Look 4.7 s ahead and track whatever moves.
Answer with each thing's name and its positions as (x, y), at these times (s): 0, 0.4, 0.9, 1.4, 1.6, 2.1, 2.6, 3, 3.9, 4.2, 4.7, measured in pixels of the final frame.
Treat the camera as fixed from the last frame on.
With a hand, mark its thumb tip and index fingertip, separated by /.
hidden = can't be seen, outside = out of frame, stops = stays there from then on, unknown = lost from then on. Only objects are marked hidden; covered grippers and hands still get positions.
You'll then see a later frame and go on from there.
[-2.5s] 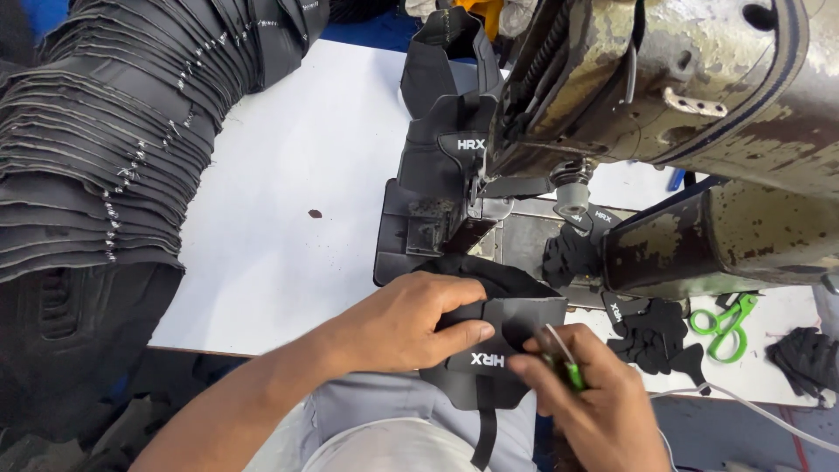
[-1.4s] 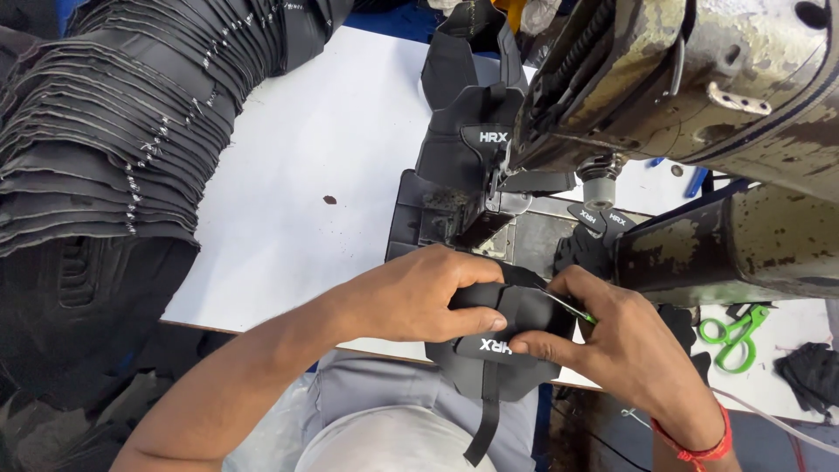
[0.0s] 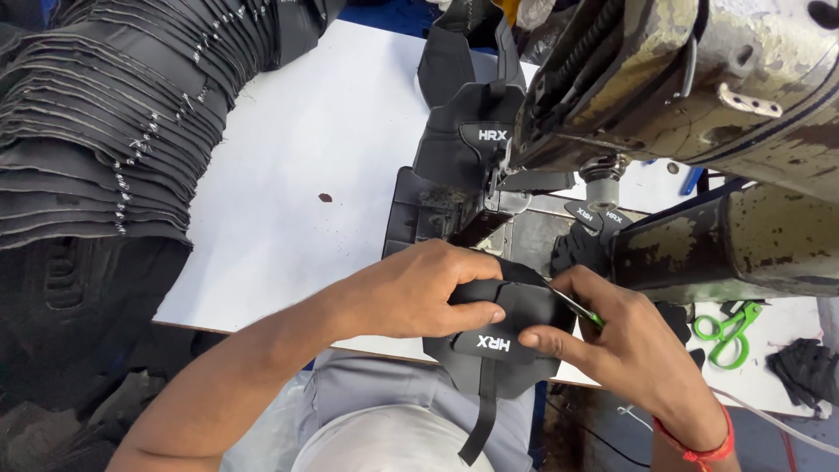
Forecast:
black shoe upper with HRX logo and strap: (498, 328) (487, 327) (488, 323) (484, 302) (486, 282) (483, 245) (490, 240) (488, 228) (482, 218) (488, 217) (488, 211)
green-handled thread snips: (581, 308) (571, 312) (569, 306) (561, 288) (561, 264) (555, 216) (566, 212) (563, 213) (554, 215) (562, 209) (560, 209)
left hand: (495, 319)/(479, 306) (487, 318)/(472, 304) (486, 306)/(473, 302) (484, 280)/(473, 277) (483, 255)/(473, 257) (478, 212)/(472, 223) (484, 206)/(478, 216) (484, 208)/(483, 200) (466, 185)/(480, 160) (464, 180)/(451, 136) (489, 203)/(471, 143)
right hand: (517, 338)/(552, 291) (506, 341)/(542, 293) (506, 333)/(538, 290) (501, 311)/(540, 269) (502, 286)/(540, 243) (502, 245)/(520, 201) (509, 239)/(527, 202) (513, 222)/(519, 209) (535, 237)/(512, 207) (529, 225)/(518, 194) (521, 212)/(532, 193)

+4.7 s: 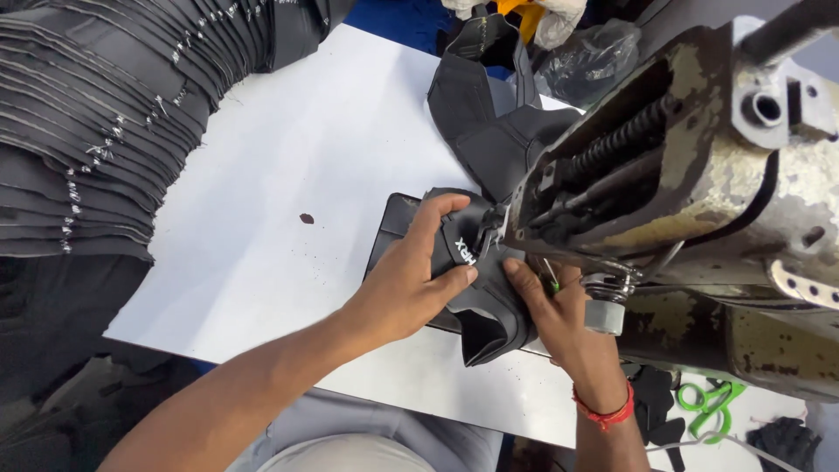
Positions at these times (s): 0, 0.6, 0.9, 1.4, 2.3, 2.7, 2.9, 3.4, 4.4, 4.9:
black shoe upper with HRX logo and strap: (475, 273) (473, 267) (475, 248) (457, 239) (456, 239) (445, 263) (443, 272) (432, 307) (413, 295) (463, 303)
black shoe upper with HRX logo: (509, 147) (509, 147) (509, 147) (509, 147) (509, 147) (509, 147) (509, 147) (408, 190) (429, 63) hidden
black shoe upper: (480, 76) (480, 76) (480, 76) (480, 76) (480, 76) (480, 76) (480, 76) (480, 76) (453, 129) hidden
green-handled thread snips: (552, 278) (542, 277) (542, 288) (542, 310) (537, 310) (549, 284) (553, 292) (491, 348) (456, 308) (573, 327)
left hand: (475, 270)/(464, 199) (476, 253)/(485, 191) (482, 246)/(468, 189) (468, 244)/(447, 194) (462, 258)/(436, 199) (395, 286)/(395, 254) (372, 206)/(341, 174) (372, 202)/(345, 196) (346, 112)/(301, 54) (436, 328)/(474, 249)
right hand: (509, 276)/(524, 254) (519, 264)/(533, 267) (544, 250)/(532, 228) (512, 289)/(524, 265) (528, 293)/(524, 252) (539, 268)/(547, 257) (538, 270)/(536, 254) (455, 333)/(504, 315) (414, 296)/(473, 282) (536, 321)/(537, 289)

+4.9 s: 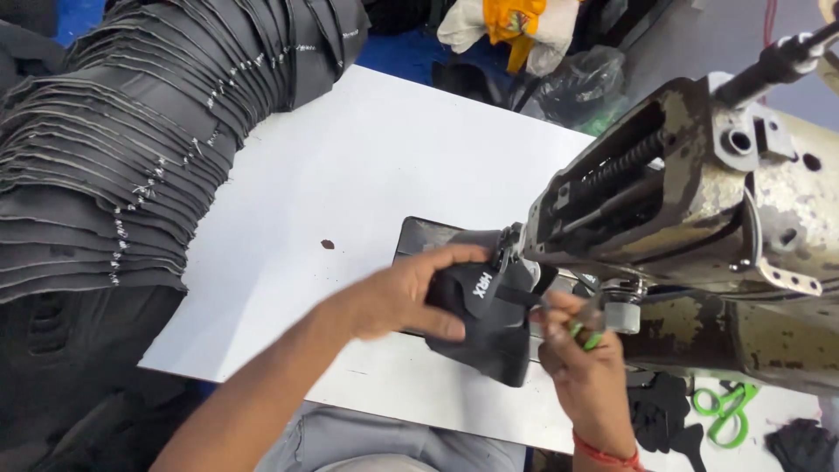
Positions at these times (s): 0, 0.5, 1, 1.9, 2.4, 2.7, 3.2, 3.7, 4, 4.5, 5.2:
black shoe upper with HRX logo and strap: (482, 308) (484, 307) (488, 306) (494, 303) (494, 304) (498, 303) (497, 302) (483, 295) (480, 292) (483, 283) (485, 274)
green-handled thread snips: (585, 328) (561, 298) (572, 295) (583, 303) (581, 296) (580, 293) (578, 297) (565, 285) (559, 289) (562, 281) (570, 291)
left hand: (462, 328)/(489, 258) (486, 284)/(482, 268) (483, 278)/(479, 268) (491, 290)/(481, 268) (490, 292)/(481, 269) (494, 291)/(482, 266) (492, 290)/(481, 266) (462, 276)/(459, 243) (483, 276)/(485, 263) (486, 270)/(485, 257) (487, 259)/(483, 247)
right hand: (550, 324)/(548, 294) (517, 312)/(522, 300) (529, 296)/(537, 302) (545, 284)/(543, 300) (536, 291)/(537, 291) (532, 288)/(535, 293) (539, 287)/(541, 285) (515, 284)/(527, 278) (511, 285)/(525, 271) (514, 276)/(526, 268) (526, 275)/(536, 277)

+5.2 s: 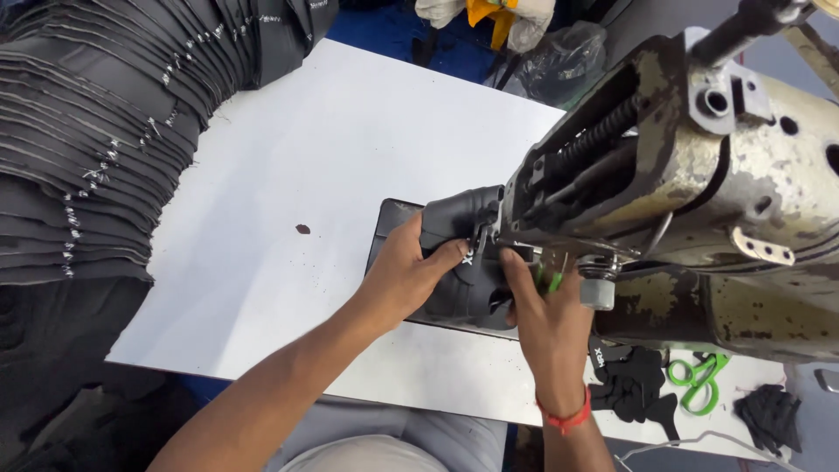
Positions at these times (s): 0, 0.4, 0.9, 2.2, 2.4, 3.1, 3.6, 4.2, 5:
black shoe upper with HRX logo and strap: (465, 260) (465, 264) (465, 262) (455, 224) (454, 222) (439, 261) (443, 265) (461, 262) (463, 247)
green-handled thread snips: (551, 275) (515, 362) (498, 364) (512, 315) (510, 307) (505, 338) (493, 329) (508, 317) hidden
left hand: (467, 245)/(464, 232) (469, 268)/(470, 227) (469, 273)/(469, 216) (464, 246)/(451, 186) (465, 241)/(449, 183) (461, 338)/(478, 308) (454, 264)/(477, 225) (460, 280)/(472, 232) (471, 254)/(479, 211)
right hand: (506, 260)/(517, 262) (466, 337)/(494, 296) (465, 335)/(493, 296) (486, 291)/(502, 251) (485, 285)/(500, 246) (485, 314)/(493, 271) (506, 306)/(493, 267) (509, 292)/(501, 268) (516, 269)/(510, 250)

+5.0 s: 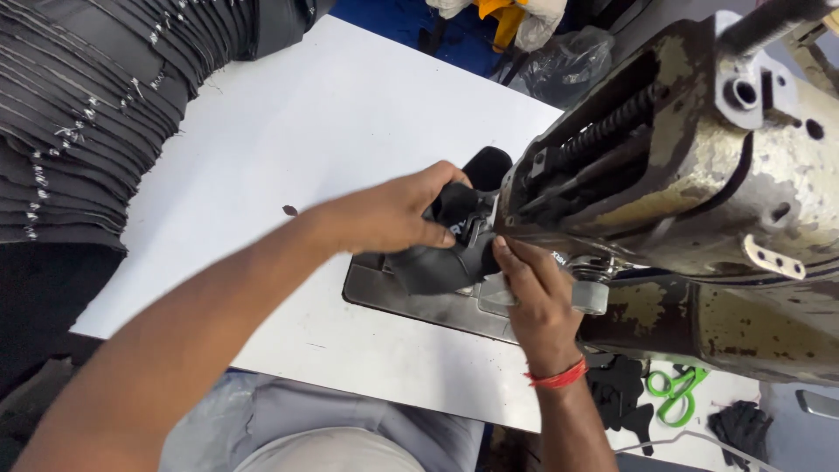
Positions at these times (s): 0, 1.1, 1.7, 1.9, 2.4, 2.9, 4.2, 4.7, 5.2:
black shoe upper with HRX logo and strap: (448, 236) (487, 177) (448, 187) stops
green-handled thread snips: hidden (520, 347) (556, 316) (570, 304) (481, 389) (466, 419) (260, 424) (259, 417) hidden
small black HRX logo patch: hidden hidden hidden hidden (438, 373) (424, 334) hidden hidden (365, 390)
left hand: (454, 242)/(465, 199) (480, 179)/(509, 130) (327, 356)/(326, 347) (330, 351)/(326, 347) (432, 384)/(436, 355) (409, 340)/(414, 327) unknown
right hand: (499, 260)/(494, 241) (499, 328)/(505, 315) (571, 276)/(573, 270) (548, 299)/(544, 296) (460, 381)/(452, 378) (478, 406)/(445, 408) (246, 441)/(258, 469) (251, 438)/(259, 463) (345, 398)/(351, 414)

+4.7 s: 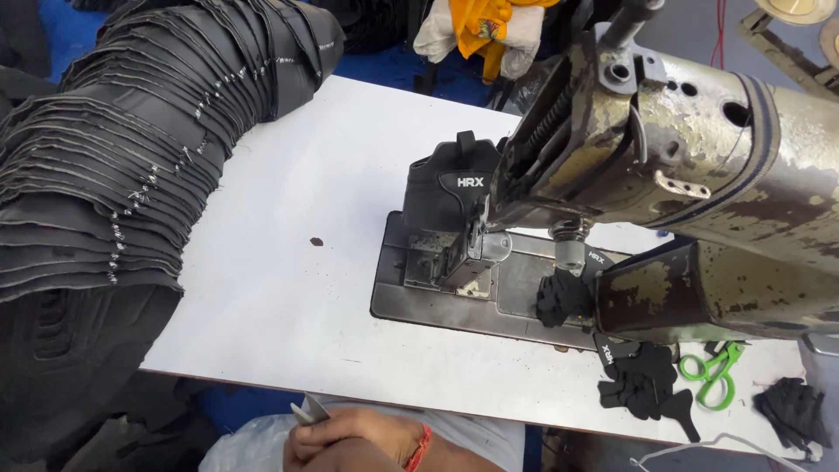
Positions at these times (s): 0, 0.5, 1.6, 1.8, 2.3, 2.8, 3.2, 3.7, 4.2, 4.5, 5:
green-handled thread snips: (309, 413) hidden (511, 366) (494, 367) (512, 372) (561, 378) (545, 382) (583, 402) (630, 371) (564, 441) (555, 407)
small black HRX logo patch: hidden (402, 393) (464, 359) (449, 363) (469, 364) (527, 361) (501, 380) (529, 426) (560, 348) (485, 405) (479, 393)
black shoe upper with white seam stitching: hidden hidden (81, 341) (77, 341) (100, 427) (379, 301) (364, 306) (462, 385) (473, 361) (486, 350) (488, 350)
right hand: (303, 433)/(313, 454) (384, 402)/(391, 418) (480, 357)/(473, 351) (465, 362)/(461, 357) (481, 368)/(480, 346) (530, 371)/(544, 342) (515, 378)/(521, 365) (550, 416)/(547, 414) (574, 358)/(575, 346) (514, 404)/(520, 393) (501, 395)/(513, 394)

